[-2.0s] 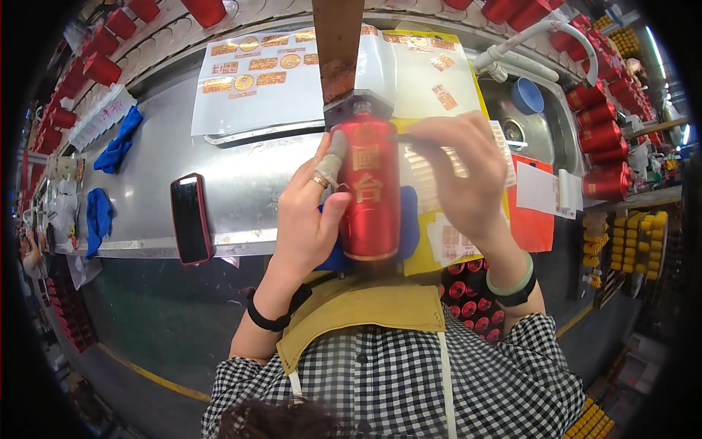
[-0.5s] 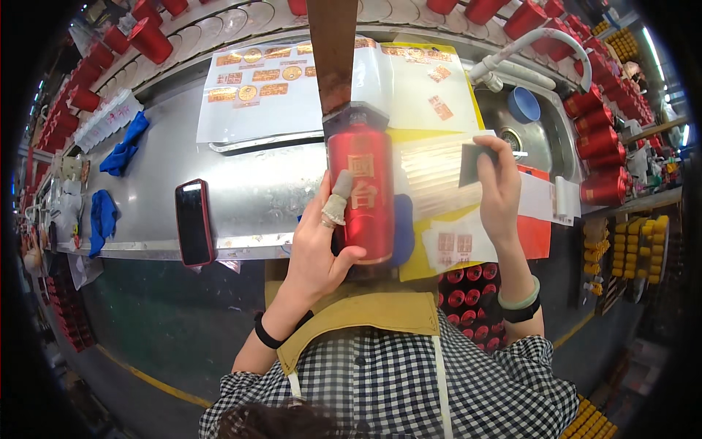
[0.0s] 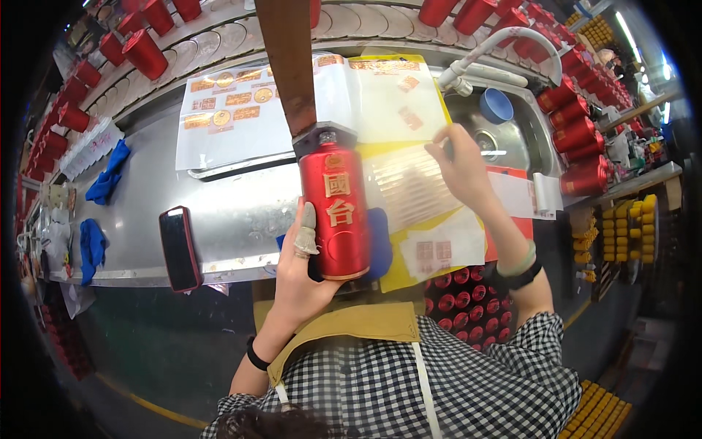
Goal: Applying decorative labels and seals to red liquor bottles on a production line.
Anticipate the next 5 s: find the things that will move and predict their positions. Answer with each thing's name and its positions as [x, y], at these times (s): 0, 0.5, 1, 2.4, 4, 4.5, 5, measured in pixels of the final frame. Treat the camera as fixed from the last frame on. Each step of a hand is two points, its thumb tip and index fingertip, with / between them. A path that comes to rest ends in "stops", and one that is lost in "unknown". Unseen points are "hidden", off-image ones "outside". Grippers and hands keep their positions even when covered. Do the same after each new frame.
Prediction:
dark scraper card: [448, 148] hidden hidden hidden hidden [475, 179] [451, 230]
gold medallion decal strip: [385, 66] [385, 66] [377, 68] [397, 90] [470, 126] [430, 177] [407, 222]
right hand: [429, 145]/[441, 143] [407, 107]/[399, 96] [395, 83]/[390, 72] [412, 88]/[414, 83] [475, 119]/[478, 120] [437, 173]/[444, 175] [416, 225]/[425, 225]

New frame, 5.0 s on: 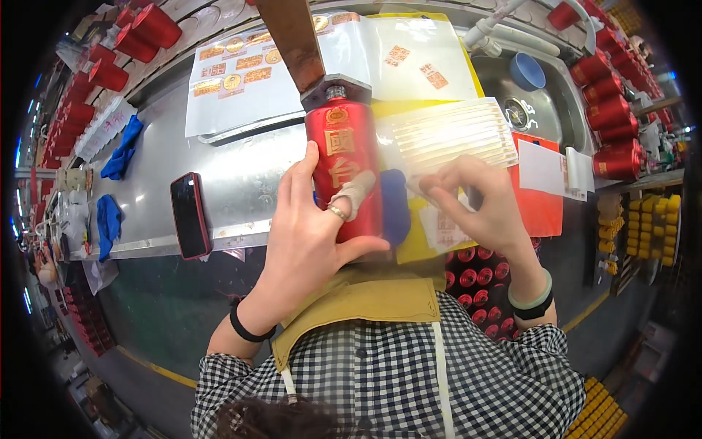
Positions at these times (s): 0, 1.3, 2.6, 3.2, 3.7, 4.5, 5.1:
dark scraper card: [474, 198] [424, 201] [420, 202] [425, 223] [416, 224] hidden hidden
gold medallion decal strip: [420, 184] [356, 209] [356, 209] [344, 234] [341, 242] [340, 240] [341, 237]
left hand: [372, 240]/[351, 189] [323, 208]/[313, 180] [325, 206]/[313, 171] [298, 228]/[303, 175] [291, 235]/[298, 183] stops
right hand: [434, 190]/[444, 190] [385, 204]/[396, 199] [384, 202]/[392, 203] [385, 217]/[386, 229] [382, 219]/[382, 231] [381, 218]/[380, 230] [378, 214]/[379, 226]

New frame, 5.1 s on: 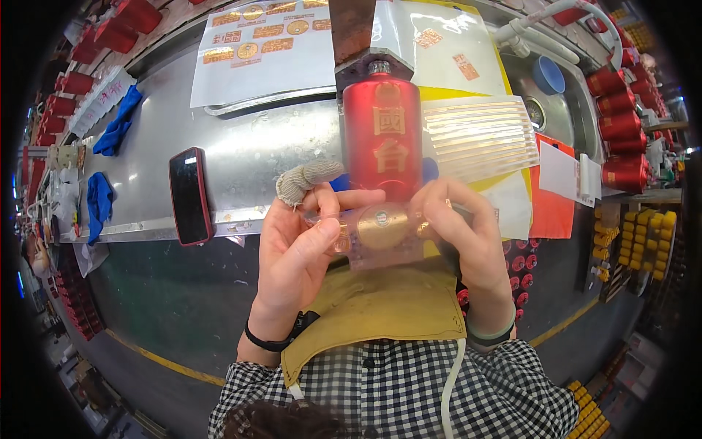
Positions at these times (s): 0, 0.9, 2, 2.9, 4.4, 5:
dark scraper card: hidden [463, 246] hidden hidden [455, 176] [489, 131]
gold medallion decal strip: [383, 227] [434, 232] hidden hidden hidden hidden
gold medallion decal strip: [248, 50] [248, 50] [248, 50] [250, 64] [242, 62] [393, 155]
left hand: [332, 220]/[334, 163] [416, 266]/[406, 191] [317, 147]/[309, 100] [306, 99]/[284, 68] [250, 65]/[247, 55] [338, 123]/[335, 59]
right hand: [424, 205]/[421, 217] [425, 244]/[446, 201] [505, 211]/[506, 206] [506, 276]/[509, 274] [403, 185]/[399, 146] [452, 111]/[444, 84]

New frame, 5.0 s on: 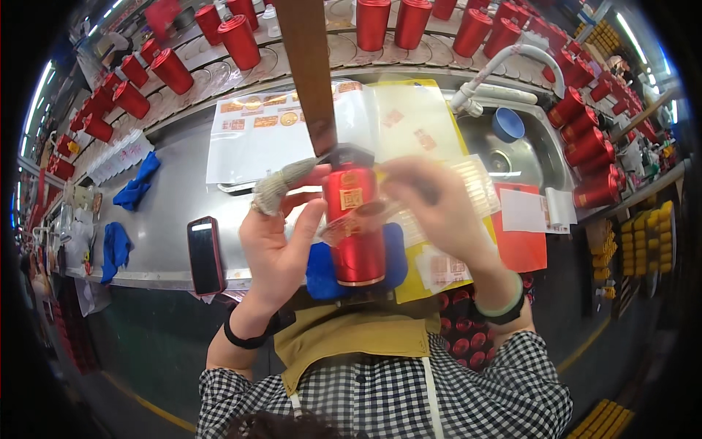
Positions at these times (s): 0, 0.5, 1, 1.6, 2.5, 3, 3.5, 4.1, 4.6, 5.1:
dark scraper card: [426, 194] hidden hidden [476, 166] [433, 249] [421, 248] stops
gold medallion decal strip: [353, 223] [498, 165] [488, 141] [389, 189] [358, 257] stops
left hand: [312, 204]/[307, 163] [282, 224]/[275, 195] [321, 207]/[317, 167] [360, 208]/[359, 171] [328, 262]/[320, 227] [325, 249]/[321, 225] [334, 257]/[325, 230] stops
right hand: [395, 185]/[388, 166] [505, 150]/[506, 150] [491, 137]/[492, 132] [418, 177]/[426, 175] [396, 255]/[417, 259] [389, 248]/[394, 250] [387, 251]/[390, 253] stops

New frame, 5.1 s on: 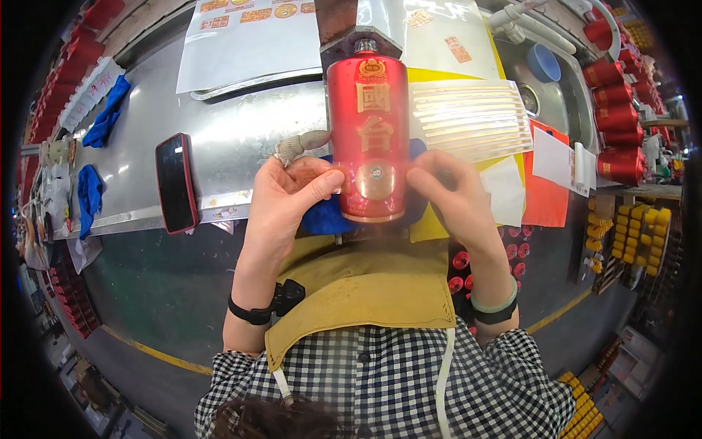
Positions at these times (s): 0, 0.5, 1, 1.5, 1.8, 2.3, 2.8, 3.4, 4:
left hand: [338, 176]/[323, 136] [339, 175]/[323, 134] [338, 178]/[325, 136] [340, 178]/[325, 136] [340, 178]/[323, 135] [331, 208]/[311, 147] [376, 220]/[331, 155] [385, 211]/[337, 137] [356, 191]/[323, 120]
right hand: [406, 173]/[406, 177] [408, 172]/[409, 179] [406, 174]/[406, 178] [406, 173]/[406, 177] [405, 174]/[407, 176] [383, 223]/[426, 134] [374, 219]/[414, 122] [407, 166]/[407, 148] [403, 172]/[410, 152]

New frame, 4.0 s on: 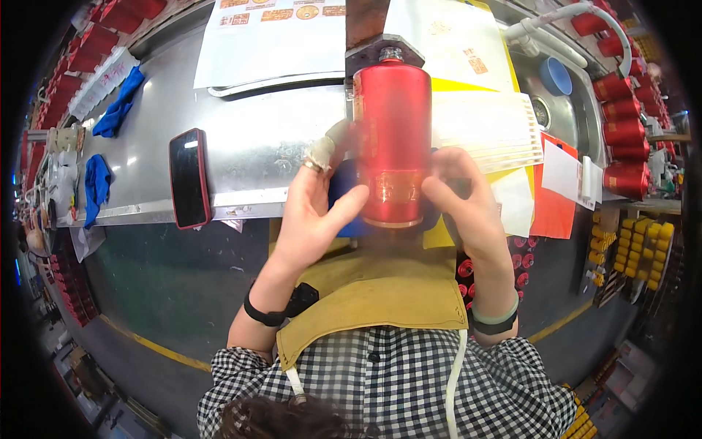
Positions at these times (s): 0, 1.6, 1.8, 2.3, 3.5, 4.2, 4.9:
dark scraper card: [458, 187] [456, 186] [456, 186] [453, 188] [435, 173] [463, 162] [454, 183]
left hand: [375, 197]/[343, 125] [371, 185]/[349, 117] [371, 185]/[349, 116] [368, 185]/[343, 120] [397, 226]/[353, 131] [402, 213]/[354, 131] [402, 218]/[359, 133]
right hand: [420, 180]/[427, 160] [415, 185]/[427, 160] [415, 185]/[428, 159] [407, 187]/[423, 158] [431, 171]/[424, 147] [474, 150]/[466, 134] [418, 185]/[426, 141]

